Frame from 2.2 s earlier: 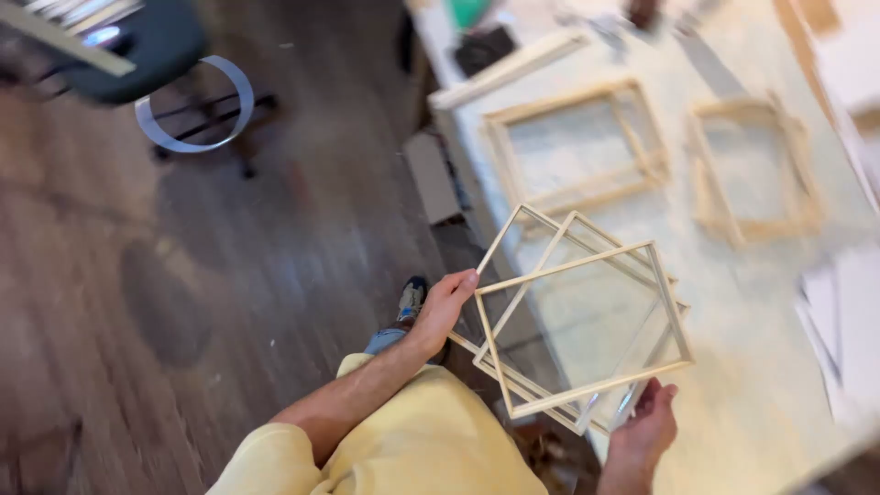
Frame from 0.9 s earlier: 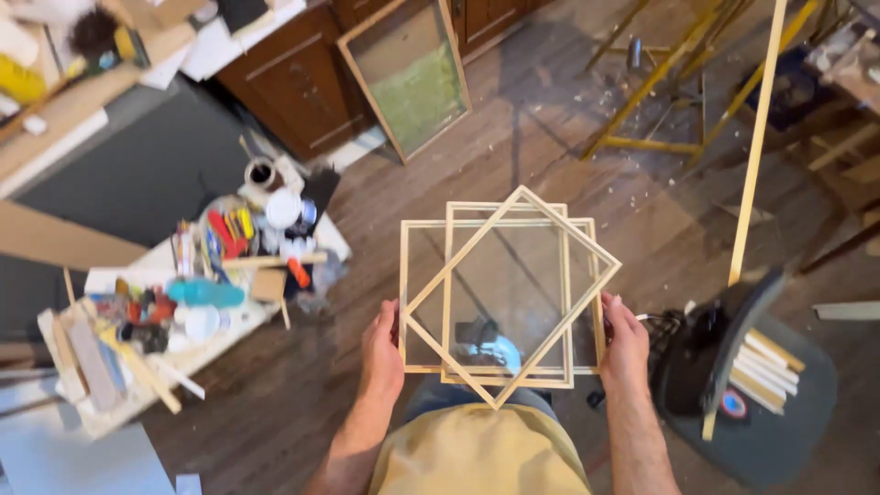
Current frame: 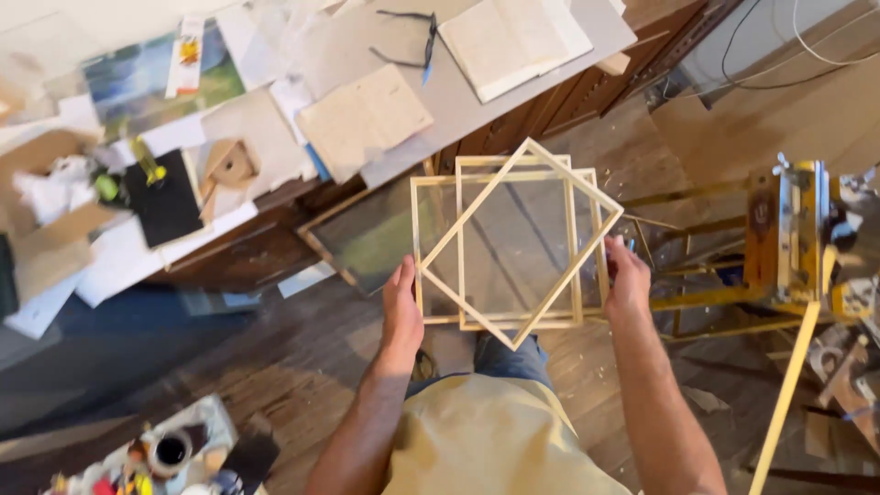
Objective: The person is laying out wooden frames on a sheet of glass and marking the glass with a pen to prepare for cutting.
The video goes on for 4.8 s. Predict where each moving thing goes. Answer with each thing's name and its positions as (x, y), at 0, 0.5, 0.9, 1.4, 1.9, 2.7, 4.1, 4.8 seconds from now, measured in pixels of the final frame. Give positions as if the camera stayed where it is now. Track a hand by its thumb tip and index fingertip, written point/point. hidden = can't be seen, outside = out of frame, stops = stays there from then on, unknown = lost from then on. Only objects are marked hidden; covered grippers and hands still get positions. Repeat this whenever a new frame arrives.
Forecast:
stack of glazed wooden frames: (513, 245) (543, 78) (530, 44) (496, 36) (459, 50) (450, 53) stops
black sunglasses: (419, 44) (419, 44) (427, 41) (390, 41) (365, 80) (413, 7) outside (286, 110)
left hand: (407, 259)/(413, 253) (450, 73)/(437, 89) (431, 62)/(426, 63) (400, 67)/(398, 63) (381, 100)/(376, 98) (412, 45)/(408, 24) (462, 219)/(447, 214) (521, 363)/(505, 377)
right hand: (614, 235)/(605, 239) (621, 60)/(617, 74) (601, 32)/(597, 42) (565, 13)/(563, 20) (518, 20)/(518, 23) (524, 7)/outside (583, 10)/(576, 16) (311, 92)/(316, 100)

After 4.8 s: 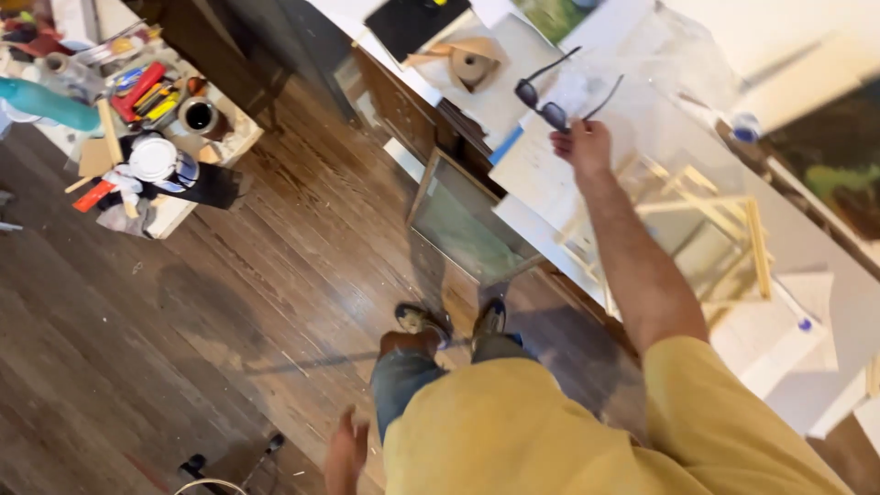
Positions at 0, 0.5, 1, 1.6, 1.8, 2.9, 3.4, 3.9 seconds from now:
black sunglasses: (550, 99) outside hidden hidden hidden hidden hidden hidden
right hand: (579, 118)/(573, 126) (522, 6)/(510, 16) (162, 266)/(169, 270) outside outside outside outside outside

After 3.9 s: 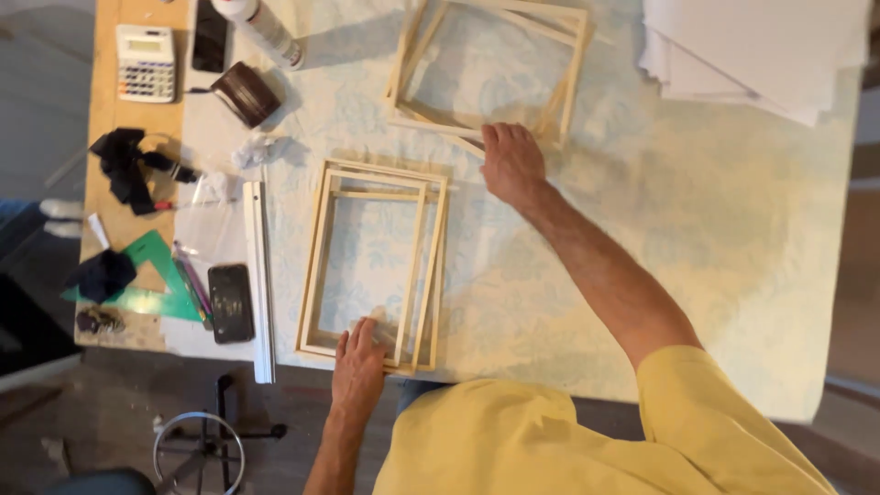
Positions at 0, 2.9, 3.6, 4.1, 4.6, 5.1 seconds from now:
stack of empty wooden frames: (488, 71) (384, 35) stops
clear glass sheet: hidden hidden (737, 219) (662, 249) (628, 258) (645, 261)
small light wooden frame: (366, 264) (366, 264) (366, 264) (366, 264) (366, 264) (380, 248)
light wooden frame: (377, 278) (377, 278) (377, 278) (377, 278) (377, 278) (368, 262)
left hand: (374, 357)/(380, 360) outside (676, 388)/(667, 358) (638, 397)/(635, 382) (469, 321)/(433, 304) (429, 303)/(418, 294)

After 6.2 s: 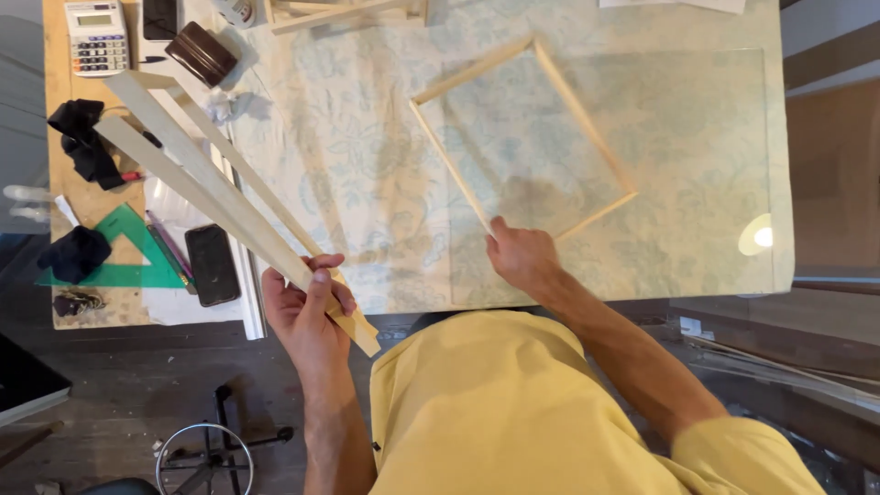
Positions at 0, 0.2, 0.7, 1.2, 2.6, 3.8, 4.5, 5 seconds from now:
small light wooden frame: (523, 144) (506, 137) (483, 113) (501, 137) (521, 131) stops
light wooden frame: (234, 213) (257, 221) (231, 228) (306, 183) (550, 105) (654, 146) (675, 132) (728, 143)
light wooden frame: (220, 227) (245, 239) (218, 246) (273, 204) (487, 104) (439, 134) (457, 148) (484, 149)
left hand: (322, 271)/(302, 262) (334, 284)/(317, 275) (320, 289)/(300, 280) (364, 284)/(352, 272) (551, 254)/(534, 239) (492, 251)/(493, 249) (490, 266)/(491, 262) (508, 267)/(508, 270)
right hand: (490, 240)/(496, 228) (469, 220)/(479, 211) (564, 174)/(546, 180) (575, 179)/(581, 180) (548, 297)/(543, 247) (579, 224)/(591, 223) (637, 235)/(634, 236) (699, 233)/(686, 229)

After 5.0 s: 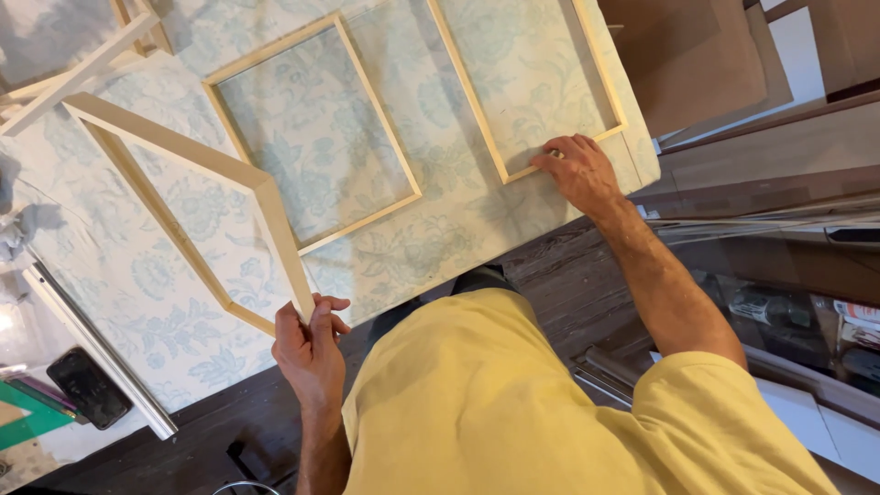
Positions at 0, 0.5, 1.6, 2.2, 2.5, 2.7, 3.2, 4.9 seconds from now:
small light wooden frame: (312, 135) (312, 135) (312, 135) (195, 271) (208, 286) (213, 283) (229, 264) (182, 286)
light wooden frame: (533, 58) (529, 71) (543, 50) (459, 198) (411, 219) (415, 213) (413, 223) (397, 218)
light wooden frame: (195, 220) (411, 191) (321, 181) (155, 301) (165, 311) (176, 308) (214, 284) (345, 105)
left hand: (319, 305)/(323, 307) (412, 284)/(418, 278) (334, 247)/(340, 240) (230, 336)/(245, 345) (245, 353)/(261, 364) (256, 349)/(271, 358) (280, 332)/(292, 339) (225, 252)/(196, 239)
right hand: (549, 159)/(535, 160) (592, 186)/(545, 174) (649, 93)/(642, 93) (515, 109)/(508, 103) (458, 129)/(456, 127) (465, 123)/(463, 120) (461, 128)/(458, 125) (409, 1)/(419, 15)

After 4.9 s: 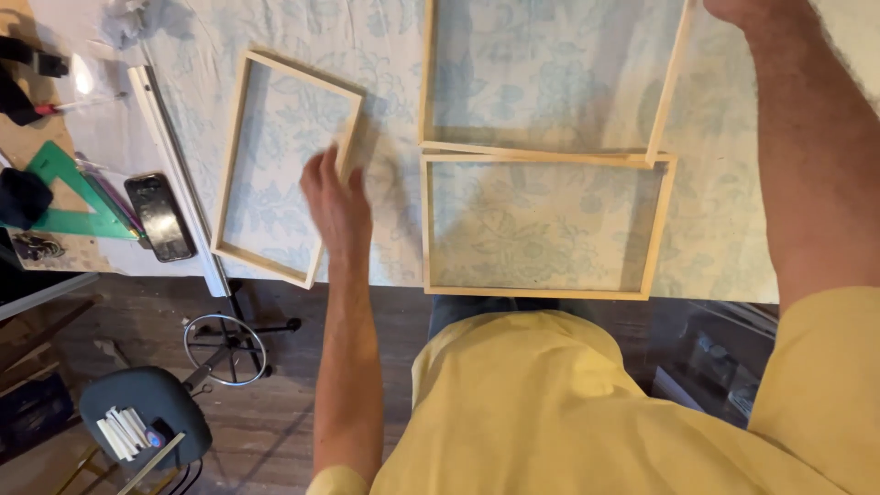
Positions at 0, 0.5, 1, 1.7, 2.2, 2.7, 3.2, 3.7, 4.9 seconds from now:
small light wooden frame: (289, 168) (289, 168) (289, 168) (289, 168) (289, 168) (289, 168) (289, 168) (289, 168) (636, 176)
light wooden frame: (545, 224) (551, 222) (557, 233) (539, 236) (541, 234) (541, 230) (544, 229) (531, 227) (616, 279)
light wooden frame: (550, 62) (554, 63) (560, 64) (519, 153) stops
right hand: outside/(711, 4) (658, 182)/(677, 142) (672, 213)/(700, 183) (665, 212)/(676, 197) (671, 208)/(677, 197) (671, 203)/(680, 187) (668, 196)/(675, 181) (675, 210)/(686, 194) (707, 317)/(694, 317)

